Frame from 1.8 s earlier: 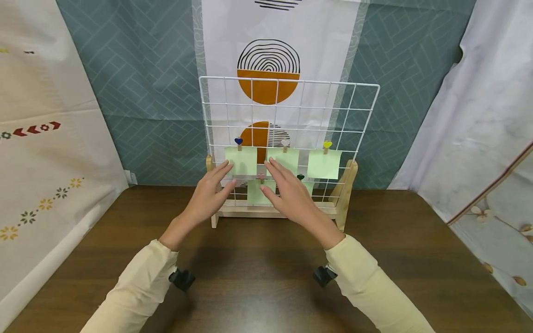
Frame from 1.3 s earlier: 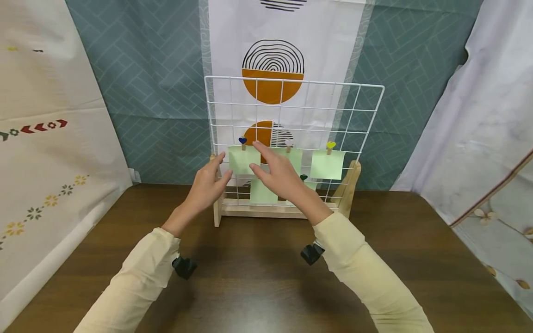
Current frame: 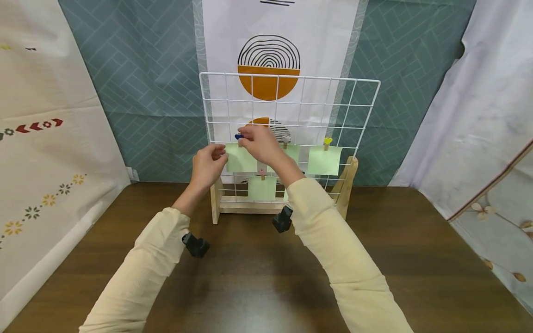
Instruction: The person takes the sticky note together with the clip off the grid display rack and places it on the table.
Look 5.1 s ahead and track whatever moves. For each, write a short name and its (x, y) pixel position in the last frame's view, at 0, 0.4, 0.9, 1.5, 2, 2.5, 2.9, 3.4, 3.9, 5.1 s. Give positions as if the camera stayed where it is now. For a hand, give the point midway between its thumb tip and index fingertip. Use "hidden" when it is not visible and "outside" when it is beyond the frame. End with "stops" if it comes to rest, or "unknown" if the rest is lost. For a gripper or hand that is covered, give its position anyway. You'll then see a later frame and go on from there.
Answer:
light green sticky note: (241, 159) (241, 158) (242, 158) (241, 158) (241, 157) (241, 158) (241, 158) (242, 163) (238, 176) (219, 222)
blue heart clip: (238, 139) (239, 139) (239, 139) (238, 139) (239, 138) (239, 135) (243, 133) (248, 143) (261, 159) (323, 209)
left hand: (223, 150) (224, 150) (225, 149) (225, 149) (224, 149) (224, 150) (224, 151) (224, 155) (221, 169) (205, 213)
right hand: (235, 135) (234, 135) (233, 137) (234, 137) (235, 136) (236, 133) (239, 132) (243, 141) (255, 157) (319, 205)

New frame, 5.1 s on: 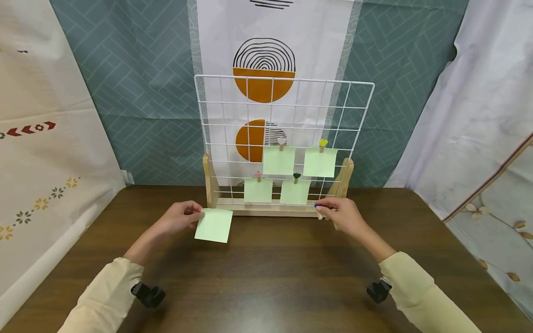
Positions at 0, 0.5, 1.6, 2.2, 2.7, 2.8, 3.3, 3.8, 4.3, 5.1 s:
light green sticky note: (214, 225) (197, 237) (184, 241) (182, 246) stops
blue heart clip: (319, 211) (343, 223) (351, 234) stops
left hand: (201, 215) (184, 225) (172, 232) (175, 223) (190, 202) (194, 199) (223, 188) (249, 167) (257, 160) (263, 156)
right hand: (315, 207) (339, 218) (348, 230) (350, 225) (353, 207) (352, 202) (330, 185) (305, 161) (289, 143) (277, 140)

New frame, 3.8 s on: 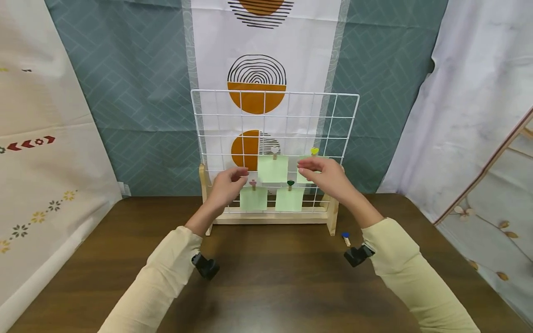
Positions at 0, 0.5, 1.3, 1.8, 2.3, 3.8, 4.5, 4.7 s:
light green sticky note: (272, 168) (272, 168) (272, 168) (273, 170) (273, 170) (262, 187) (256, 212) (250, 221)
white heart clip: (275, 152) (275, 152) (275, 152) (275, 151) (275, 151) (280, 158) (296, 181) (301, 191)
left hand: (244, 174) (251, 167) (257, 163) (257, 163) (256, 163) (245, 181) (238, 207) (233, 214)
right hand: (297, 167) (281, 150) (270, 148) (270, 148) (270, 147) (276, 156) (292, 179) (297, 189)

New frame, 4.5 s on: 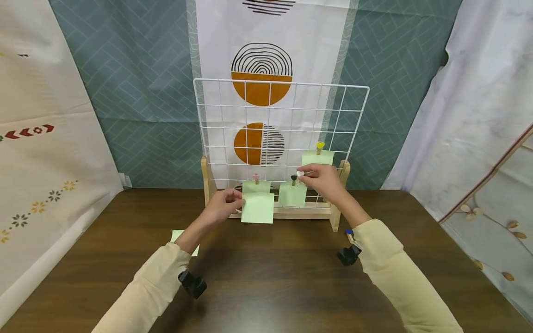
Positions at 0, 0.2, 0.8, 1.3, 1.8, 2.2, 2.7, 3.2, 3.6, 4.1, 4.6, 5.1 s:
light green sticky note: (258, 207) (253, 215) (238, 229) (226, 236) (218, 240) stops
white heart clip: (300, 177) (305, 186) (326, 205) (339, 217) (354, 227) (357, 233) (359, 235) stops
left hand: (241, 202) (236, 208) (223, 224) (211, 231) (202, 235) (199, 236) (198, 235) (194, 232) (193, 230) (209, 224) (238, 206) (261, 181)
right hand: (296, 175) (302, 184) (323, 203) (336, 215) (350, 225) (354, 232) (355, 234) (355, 234) (355, 230) (359, 205) (354, 183) (342, 164)

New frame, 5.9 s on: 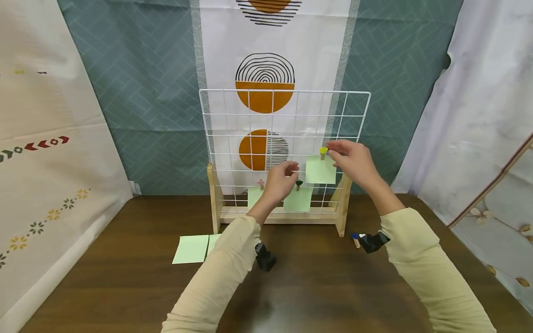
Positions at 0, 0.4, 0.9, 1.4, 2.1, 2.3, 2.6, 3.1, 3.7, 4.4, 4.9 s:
light green sticky note: (321, 170) (321, 170) (322, 171) (321, 170) (316, 175) (313, 179) (307, 185) (296, 198) (277, 215) (263, 229) (256, 239)
yellow heart clip: (323, 153) (323, 152) (323, 152) (323, 152) (321, 147) (321, 149) (324, 152) (326, 164) (338, 181) (355, 202) (365, 218)
left hand: (295, 169) (304, 163) (306, 164) (305, 163) (299, 168) (296, 171) (290, 177) (280, 190) (261, 208) (246, 226) (239, 234)
right hand: (326, 149) (320, 148) (319, 148) (320, 148) (318, 146) (317, 146) (320, 150) (323, 161) (335, 178) (352, 200) (362, 215)

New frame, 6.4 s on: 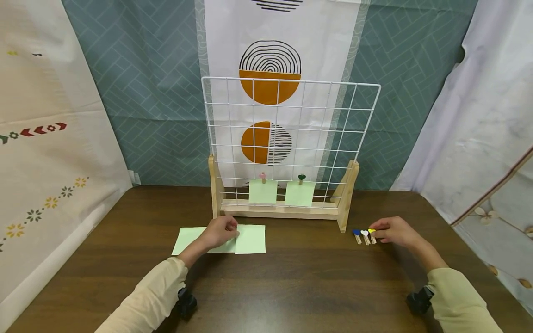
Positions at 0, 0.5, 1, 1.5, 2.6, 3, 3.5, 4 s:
left hand: (234, 232) (235, 231) (230, 227) (231, 220) (242, 195) (246, 192) stops
right hand: (370, 235) (369, 233) (370, 224) (354, 211) (298, 195) (279, 189) (265, 177) (259, 173)

